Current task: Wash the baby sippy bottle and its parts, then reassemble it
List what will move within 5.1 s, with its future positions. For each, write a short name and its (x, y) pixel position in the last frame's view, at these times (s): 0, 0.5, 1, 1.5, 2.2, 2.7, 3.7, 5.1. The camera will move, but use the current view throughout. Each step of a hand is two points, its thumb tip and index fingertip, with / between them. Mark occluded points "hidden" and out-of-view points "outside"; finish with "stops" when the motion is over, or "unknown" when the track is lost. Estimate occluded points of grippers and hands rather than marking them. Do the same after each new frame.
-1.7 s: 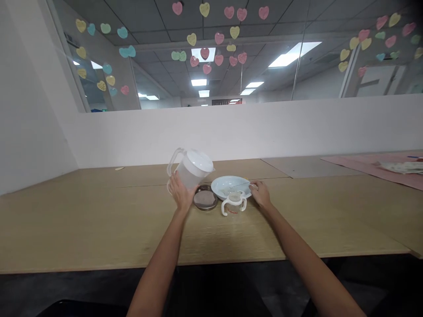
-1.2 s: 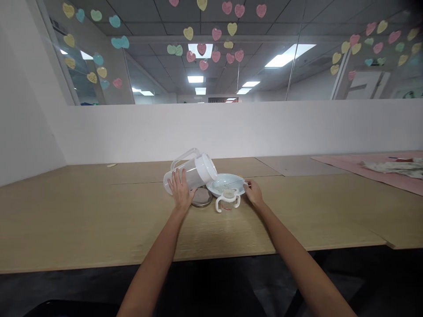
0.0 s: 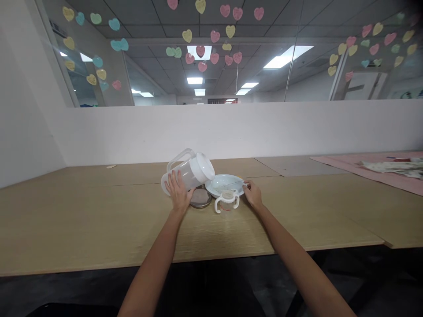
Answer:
translucent plastic pitcher: (189, 173) (196, 172) (200, 175) (201, 176) (179, 169) (170, 174) (172, 177) (172, 177)
yellow sponge brush with green handle: hidden hidden hidden hidden hidden hidden (241, 182) (232, 173)
left hand: (193, 186)/(179, 172) (200, 189)/(179, 172) (201, 193)/(183, 174) (202, 193)/(184, 173) (190, 182)/(163, 176) (184, 180)/(158, 179) (236, 193)/(233, 195) (217, 187)/(218, 186)
right hand: (245, 186)/(244, 183) (245, 186)/(243, 183) (245, 186)/(244, 183) (245, 186)/(244, 183) (245, 186)/(244, 183) (247, 183)/(244, 183) (244, 193)/(245, 194) (246, 182)/(242, 178)

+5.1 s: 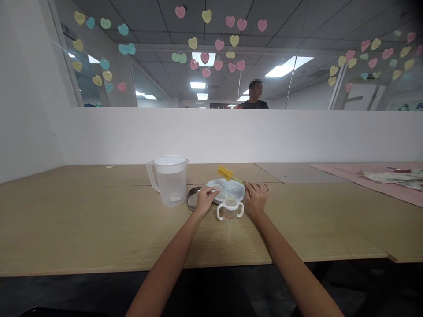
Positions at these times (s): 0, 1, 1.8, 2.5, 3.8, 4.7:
yellow sponge brush with green handle: (233, 178) (231, 185) (232, 188) (231, 192) (232, 183) (232, 190)
clear silicone nipple: (215, 189) (214, 187) (211, 182) (206, 178) hidden (215, 187)
left hand: (218, 191)/(218, 190) (214, 186)/(219, 191) (214, 186)/(214, 184) (207, 180)/(209, 177) (220, 196)/(221, 198) (217, 188)/(215, 183)
right hand: (247, 188)/(243, 183) (244, 191)/(240, 189) (246, 194)/(243, 193) (246, 195)/(245, 198) (248, 192)/(245, 190) (248, 195)/(245, 197)

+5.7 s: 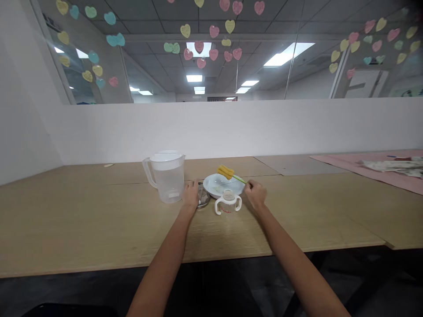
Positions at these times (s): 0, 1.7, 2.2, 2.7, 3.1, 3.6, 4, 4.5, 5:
yellow sponge brush with green handle: (234, 176) hidden (229, 184) stops
left hand: (195, 194)/(198, 182) (211, 189)/(211, 180) (214, 190)/(215, 190) (211, 187)/(213, 179) (210, 184)/(208, 175) (211, 185)/(206, 175) (210, 182)/(204, 177) (211, 183)/(208, 178) (211, 182)/(210, 181)

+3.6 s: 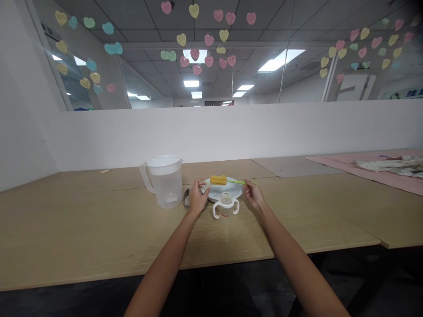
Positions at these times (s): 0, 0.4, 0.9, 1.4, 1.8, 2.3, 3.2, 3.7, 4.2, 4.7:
yellow sponge brush with green handle: (229, 184) (229, 183) (227, 182) (226, 185) (228, 185) (238, 185) hidden hidden (235, 185) (231, 187)
clear bottle cap: (205, 185) (205, 186) (206, 185) (208, 185) (208, 187) (194, 193) stops
left hand: (209, 189)/(204, 179) (208, 186)/(202, 181) (209, 187)/(206, 182) (209, 186)/(208, 185) (211, 188)/(210, 185) (197, 194)/(192, 194) (215, 198)/(217, 193) (214, 196)/(213, 191) (218, 198)/(214, 195) (217, 197)/(211, 185)

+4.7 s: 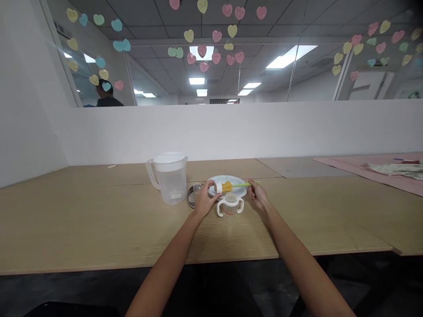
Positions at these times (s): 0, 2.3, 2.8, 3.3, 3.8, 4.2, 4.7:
sippy bottle with white handles: (231, 205) (231, 205) (238, 208) (213, 186) (212, 187) (202, 184) (229, 199)
yellow sponge brush with green handle: (235, 186) (237, 179) (245, 174) (240, 181) (231, 187) (255, 174) (248, 184)
white screw collar: (218, 188) hidden (194, 197) stops
left hand: (221, 194)/(215, 183) (198, 196)/(198, 190) (243, 212)/(240, 196) (224, 189)/(213, 176) (220, 193)/(223, 181) (211, 186)/(211, 174) (231, 203)/(221, 185)
right hand: (248, 179)/(251, 186) (255, 176)/(255, 182) (260, 176)/(261, 182) (252, 174)/(252, 182) (238, 182)/(237, 184) (272, 179)/(271, 185) (253, 192)/(251, 194)

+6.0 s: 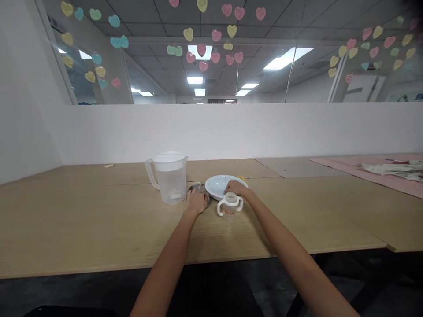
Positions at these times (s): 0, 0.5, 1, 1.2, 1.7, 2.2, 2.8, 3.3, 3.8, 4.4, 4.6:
clear silicone nipple: hidden hidden (213, 182) (219, 185) (222, 179) (221, 170) (221, 167) (223, 172) (226, 178) (230, 176) (230, 177)
thin wire straw brush: hidden (237, 175) (239, 156) (236, 154) (234, 150) (231, 147) (242, 153) (244, 166) (227, 166) (233, 171) hidden
left hand: (208, 196)/(206, 201) (196, 187)/(196, 188) (215, 181)/(216, 180) (222, 187)/(224, 185) (223, 180)/(225, 183) (222, 171)/(226, 174) (222, 169)/(226, 171) unknown
right hand: (228, 192)/(229, 195) (237, 175)/(235, 172) (245, 173)/(244, 168) (243, 171)/(239, 167) (228, 161)/(229, 161) (226, 161)/(226, 161) (228, 162)/(228, 162) (230, 168)/(231, 172) (235, 152)/(229, 168) (243, 159)/(231, 174) (240, 159)/(230, 175)

